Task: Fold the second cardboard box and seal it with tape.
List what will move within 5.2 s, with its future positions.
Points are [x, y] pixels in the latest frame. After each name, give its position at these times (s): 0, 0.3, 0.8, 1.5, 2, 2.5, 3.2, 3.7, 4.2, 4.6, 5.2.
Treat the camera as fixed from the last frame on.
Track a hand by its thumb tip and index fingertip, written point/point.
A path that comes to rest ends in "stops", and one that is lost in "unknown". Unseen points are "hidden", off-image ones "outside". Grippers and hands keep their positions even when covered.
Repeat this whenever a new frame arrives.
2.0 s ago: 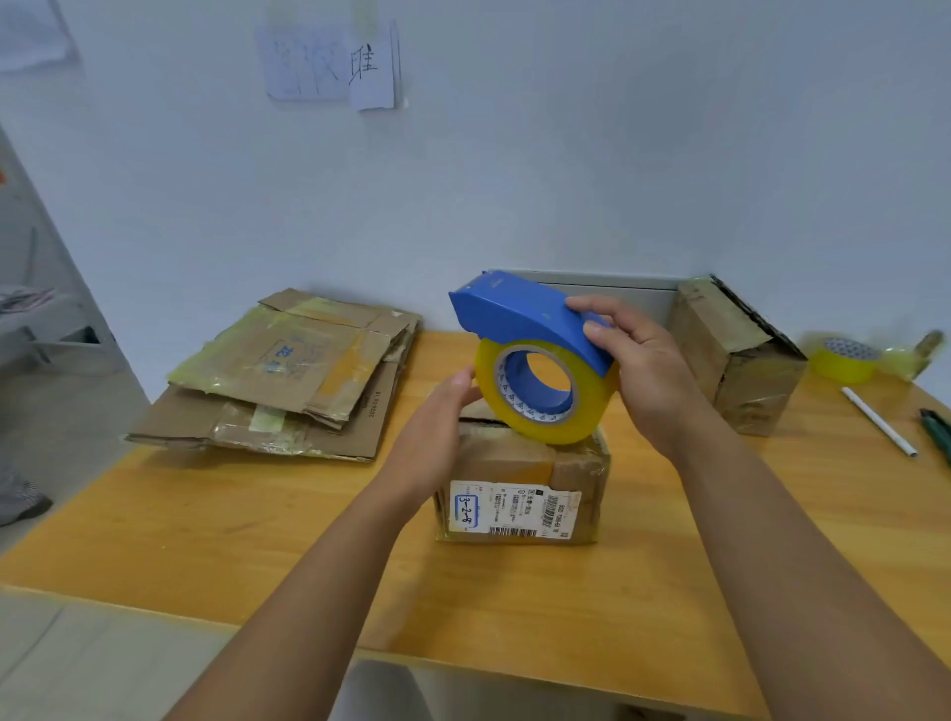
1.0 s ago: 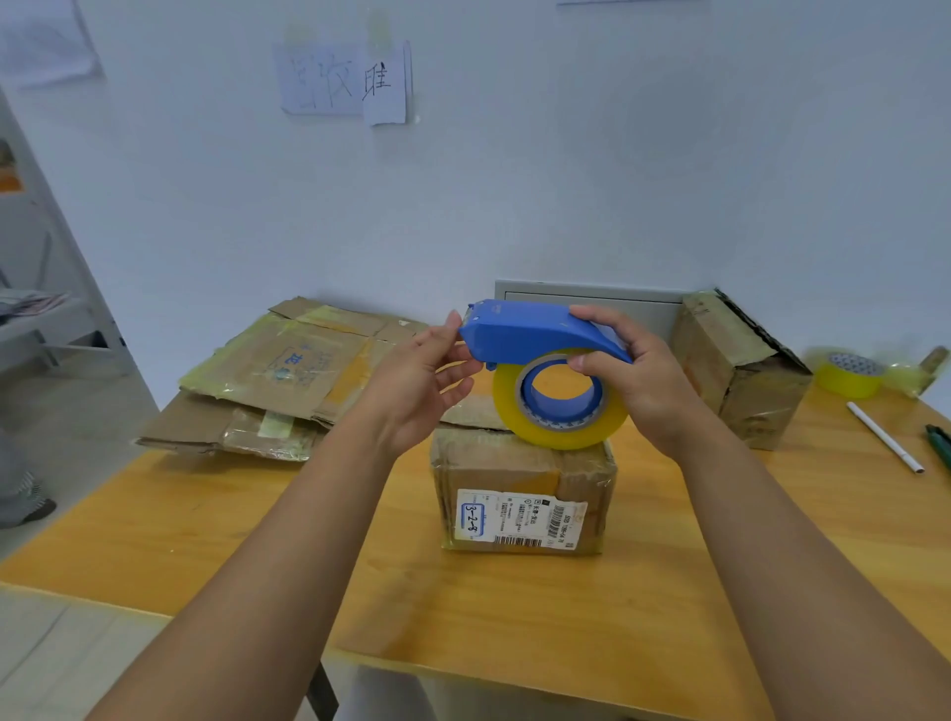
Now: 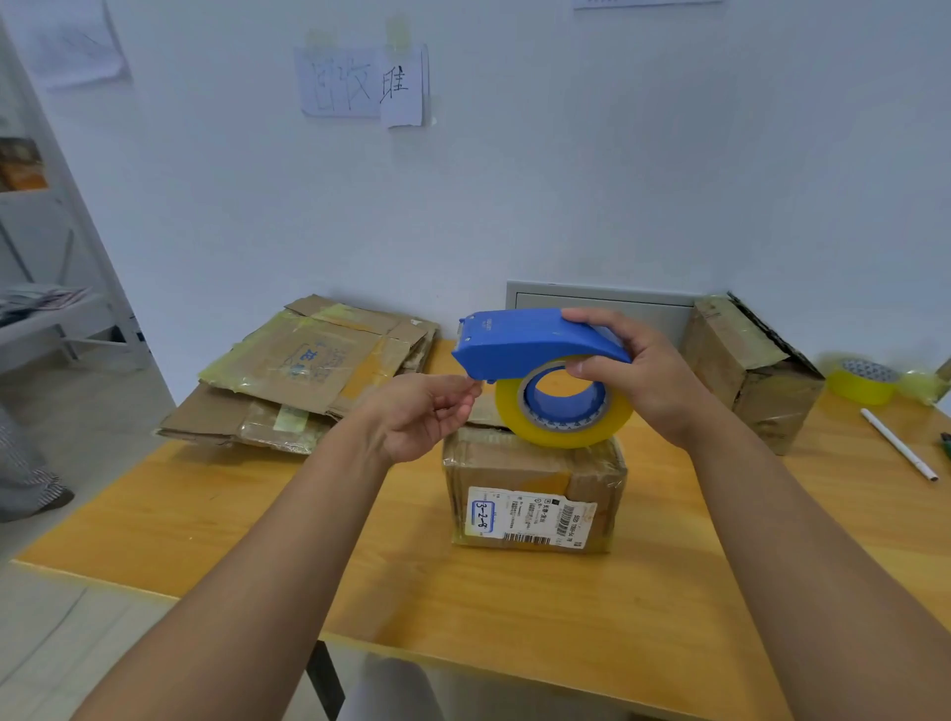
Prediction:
blue tape dispenser with yellowish tape roll: [553, 373] [543, 371] [542, 373] [559, 368] [567, 384] [566, 385] [567, 374] [584, 376] [620, 386] [618, 388] [639, 400]
small cardboard box with white shipping label: [535, 480] [535, 480] [535, 480] [535, 480] [535, 480] [535, 480] [534, 467] [534, 468] [536, 463] stops
left hand: [476, 384]/[483, 384] [460, 392]/[462, 378] [455, 406]/[459, 393] [415, 399]/[418, 404] [447, 437]/[449, 445] [454, 399]/[447, 396] [503, 452]/[479, 376] [521, 431]/[495, 389] [511, 421]/[509, 387] [508, 421]/[517, 397] [531, 425]/[515, 400]
right hand: [570, 365]/[562, 314] [552, 360]/[538, 310] [546, 329]/[524, 313] [552, 327]/[525, 308] [556, 345]/[535, 329] [556, 346]/[537, 330] [555, 330]/[569, 306] [571, 327]/[575, 304] [619, 331]/[627, 311] [616, 331]/[627, 317] [631, 341]/[639, 334]

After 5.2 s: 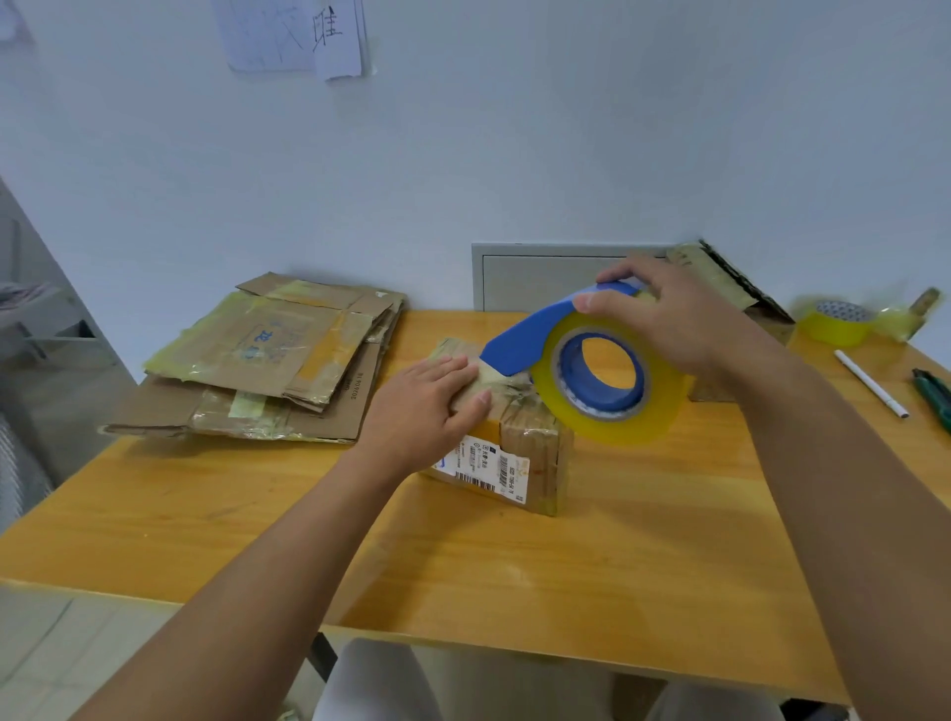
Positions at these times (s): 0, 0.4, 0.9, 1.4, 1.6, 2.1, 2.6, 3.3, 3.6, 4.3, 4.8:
blue tape dispenser with yellowish tape roll: [593, 358] [627, 398] [613, 406] [693, 468] [652, 481] [648, 485] [721, 545] [664, 527] [660, 525] [636, 443] [636, 436]
small cardboard box with white shipping label: [496, 428] [496, 426] [487, 419] [501, 420] [506, 413] [504, 414] [509, 420] [506, 420] [504, 421] [493, 400] [498, 393]
left hand: [487, 392]/[475, 367] [487, 389]/[494, 361] [554, 434]/[534, 365] [548, 425]/[540, 379] [544, 421]/[543, 378] [544, 439]/[552, 378] [527, 430]/[561, 383] [566, 414]/[548, 371] [558, 414]/[548, 372] [517, 443]/[508, 372] [517, 446]/[504, 370]
right hand: [579, 295]/[592, 288] [645, 366]/[650, 331] [638, 374]/[649, 343] [719, 455]/[729, 401] [664, 464]/[691, 425] [670, 469]/[688, 426] [752, 526]/[729, 446] [628, 473]/[641, 459] [623, 467]/[645, 469] [633, 407]/[676, 370] [634, 418]/[683, 384]

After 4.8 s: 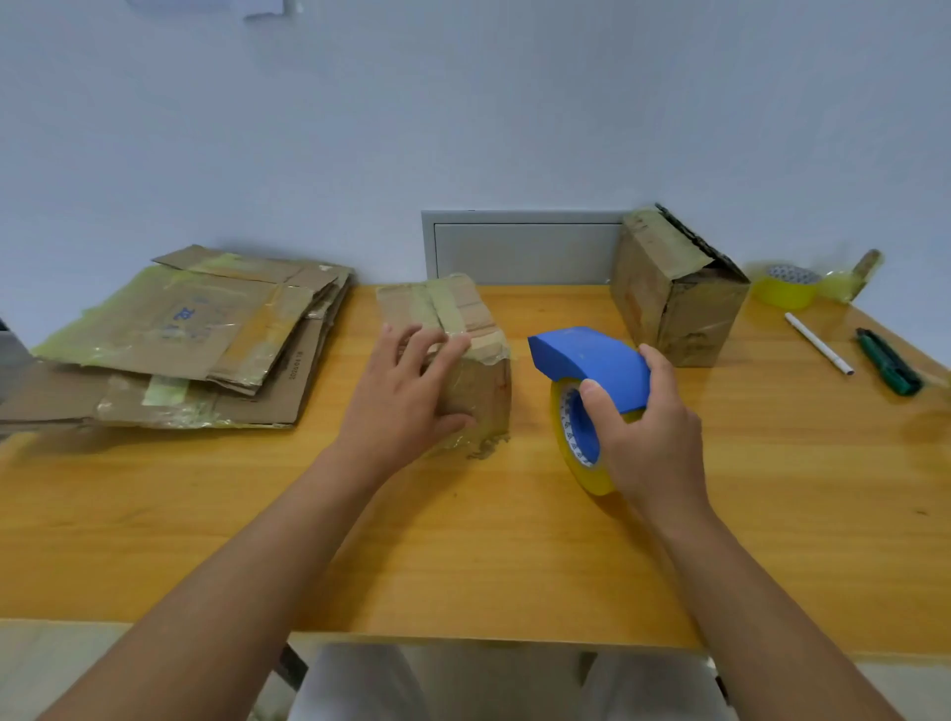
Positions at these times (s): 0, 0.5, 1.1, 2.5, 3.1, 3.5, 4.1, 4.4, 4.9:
blue tape dispenser with yellowish tape roll: [594, 401] [591, 399] [604, 373] [528, 280] [563, 299] [580, 301] [587, 309] [590, 327] [591, 347]
left hand: [470, 419]/[454, 337] [468, 407]/[449, 339] [462, 385]/[454, 342] [406, 238]/[434, 272] [353, 284]/[351, 308] [373, 292]/[365, 311] [385, 330]/[378, 327] [397, 338]/[390, 352] [417, 373]/[402, 332]
right hand: [591, 381]/[642, 345] [589, 372]/[635, 342] [605, 347]/[646, 306] [588, 234]/[557, 202] [592, 281]/[575, 213] [595, 280]/[573, 228] [583, 245]/[583, 221] [587, 267]/[584, 249] [600, 286]/[583, 280]

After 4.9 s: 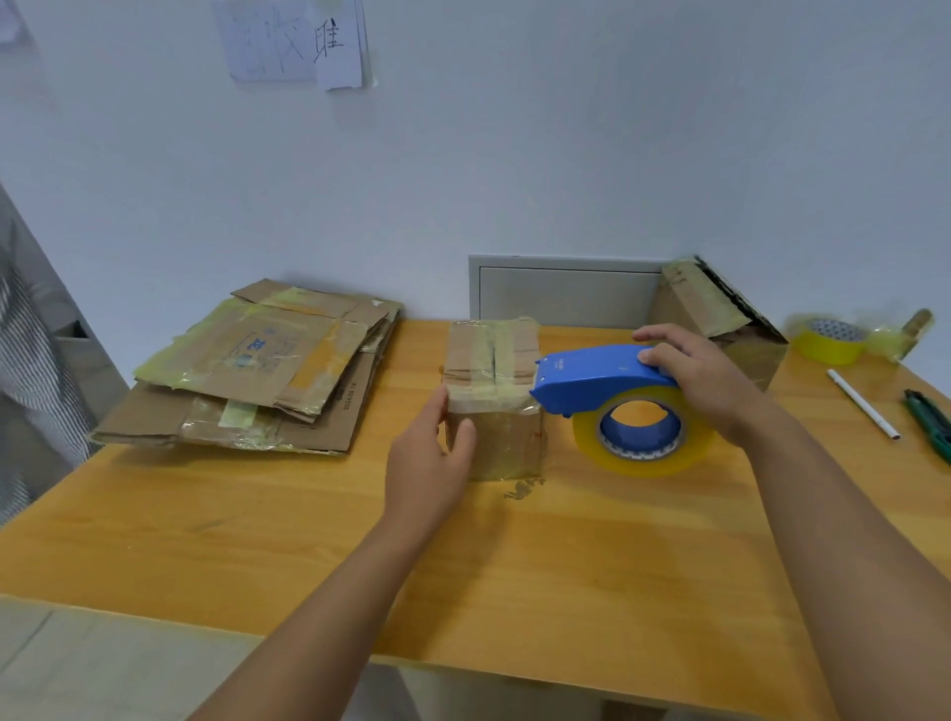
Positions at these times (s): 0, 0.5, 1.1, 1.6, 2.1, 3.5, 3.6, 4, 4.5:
blue tape dispenser with yellowish tape roll: [627, 404] [602, 423] [615, 426] [644, 449] [669, 460] [626, 418] stops
small cardboard box with white shipping label: [493, 398] [507, 391] [512, 392] [520, 389] [523, 389] [512, 384] stops
left hand: [464, 418]/[451, 379] [482, 407]/[466, 353] [528, 418]/[500, 379] [522, 403]/[506, 374] [551, 381]/[507, 388] [541, 395]/[504, 378] [540, 400]/[503, 380] [514, 373]/[505, 379] [519, 396]/[507, 376]
right hand: [638, 349]/[622, 340] [631, 372]/[620, 375] [618, 411]/[624, 362] [625, 420]/[617, 378] [645, 409]/[653, 391] [620, 403]/[665, 374] stops

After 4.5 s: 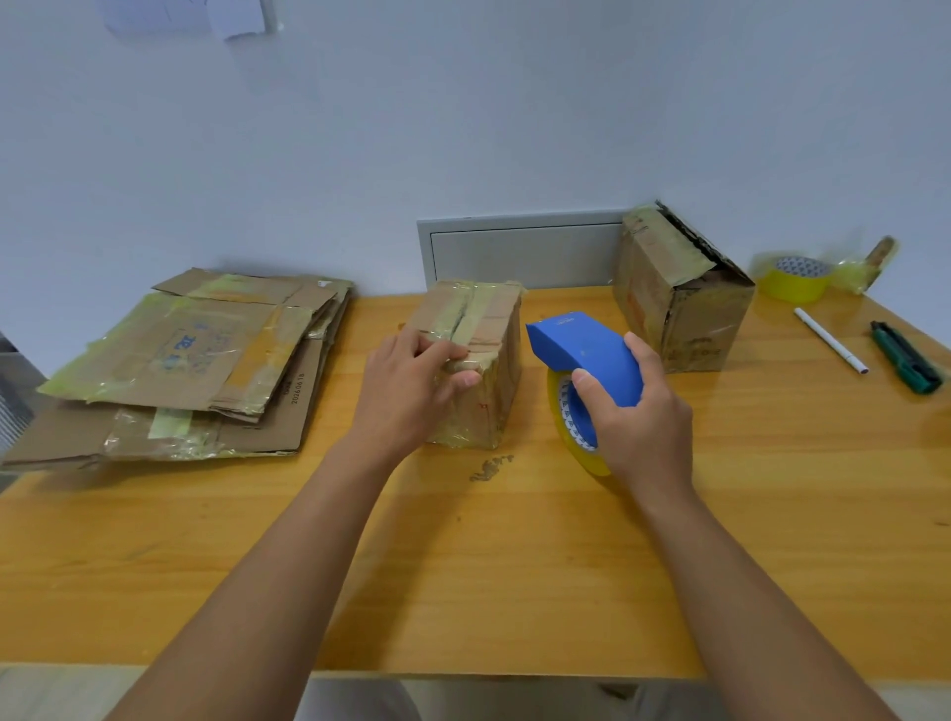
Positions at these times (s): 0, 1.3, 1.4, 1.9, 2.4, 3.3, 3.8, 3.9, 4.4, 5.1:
blue tape dispenser with yellowish tape roll: [588, 385] [589, 386] [589, 386] [590, 387] [589, 386] [593, 387] [593, 387] [592, 386] [595, 388] [612, 384]
small cardboard box with white shipping label: [465, 363] [446, 361] [446, 363] [446, 362] [441, 362] [451, 360] [448, 359] [450, 359] [446, 358] [408, 341]
left hand: [474, 371]/[461, 350] [413, 360]/[433, 345] [416, 361]/[433, 342] [401, 373]/[415, 347] [383, 379]/[410, 346] [484, 348]/[419, 346] [487, 363]/[428, 352] [484, 358]/[431, 351] [508, 351]/[473, 327] [454, 328]/[447, 305]
right hand: [583, 370]/[629, 333] [584, 373]/[629, 335] [582, 372]/[629, 335] [584, 372]/[632, 336] [587, 375]/[631, 336] [590, 378]/[635, 339] [588, 376]/[634, 338] [585, 374]/[635, 338] [592, 381]/[639, 342] [613, 381]/[654, 342]

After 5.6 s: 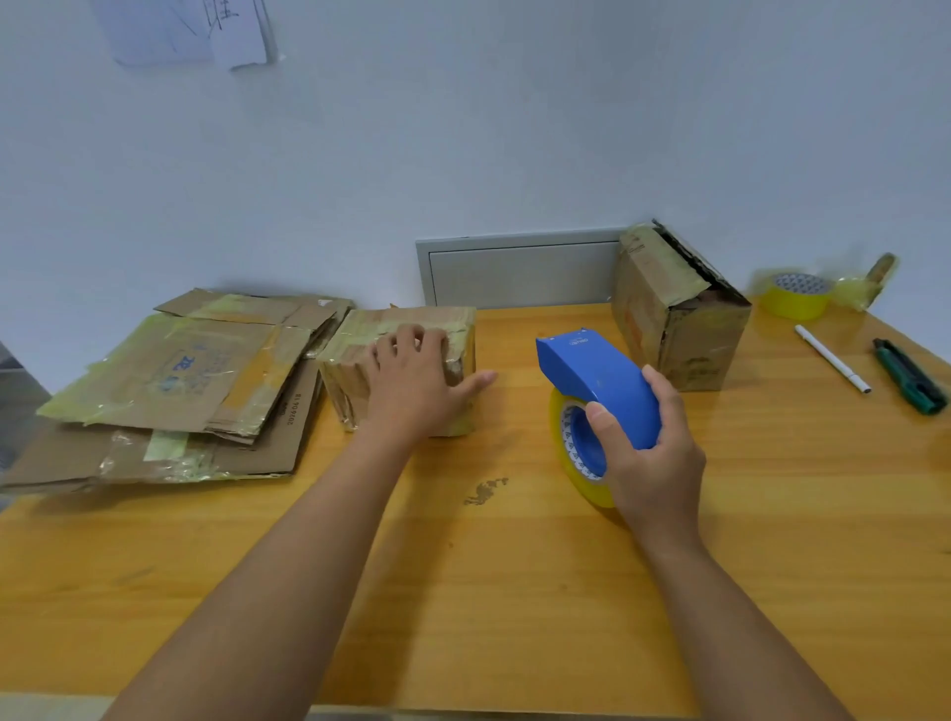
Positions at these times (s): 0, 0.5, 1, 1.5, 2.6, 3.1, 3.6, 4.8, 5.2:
blue tape dispenser with yellowish tape roll: [599, 410] [602, 411] [594, 412] [592, 412] [539, 399] [515, 398] [524, 401] [517, 407] [522, 418]
small cardboard box with white shipping label: [398, 370] [453, 385] [440, 392] [452, 398] stops
left hand: [485, 373]/[443, 340] [416, 379]/[444, 353] [402, 394]/[427, 374] [401, 415]/[440, 377] [407, 312]/[433, 363] [434, 349]/[439, 400] [441, 361]/[454, 380] [423, 396]/[439, 397] [434, 414]/[455, 391]
right hand: [600, 406]/[643, 364] [602, 407]/[649, 364] [591, 412]/[638, 365] [593, 412]/[638, 367] [586, 383]/[581, 313] [564, 378]/[552, 310] [572, 379]/[556, 319] [566, 383]/[542, 315] [558, 411]/[538, 322]

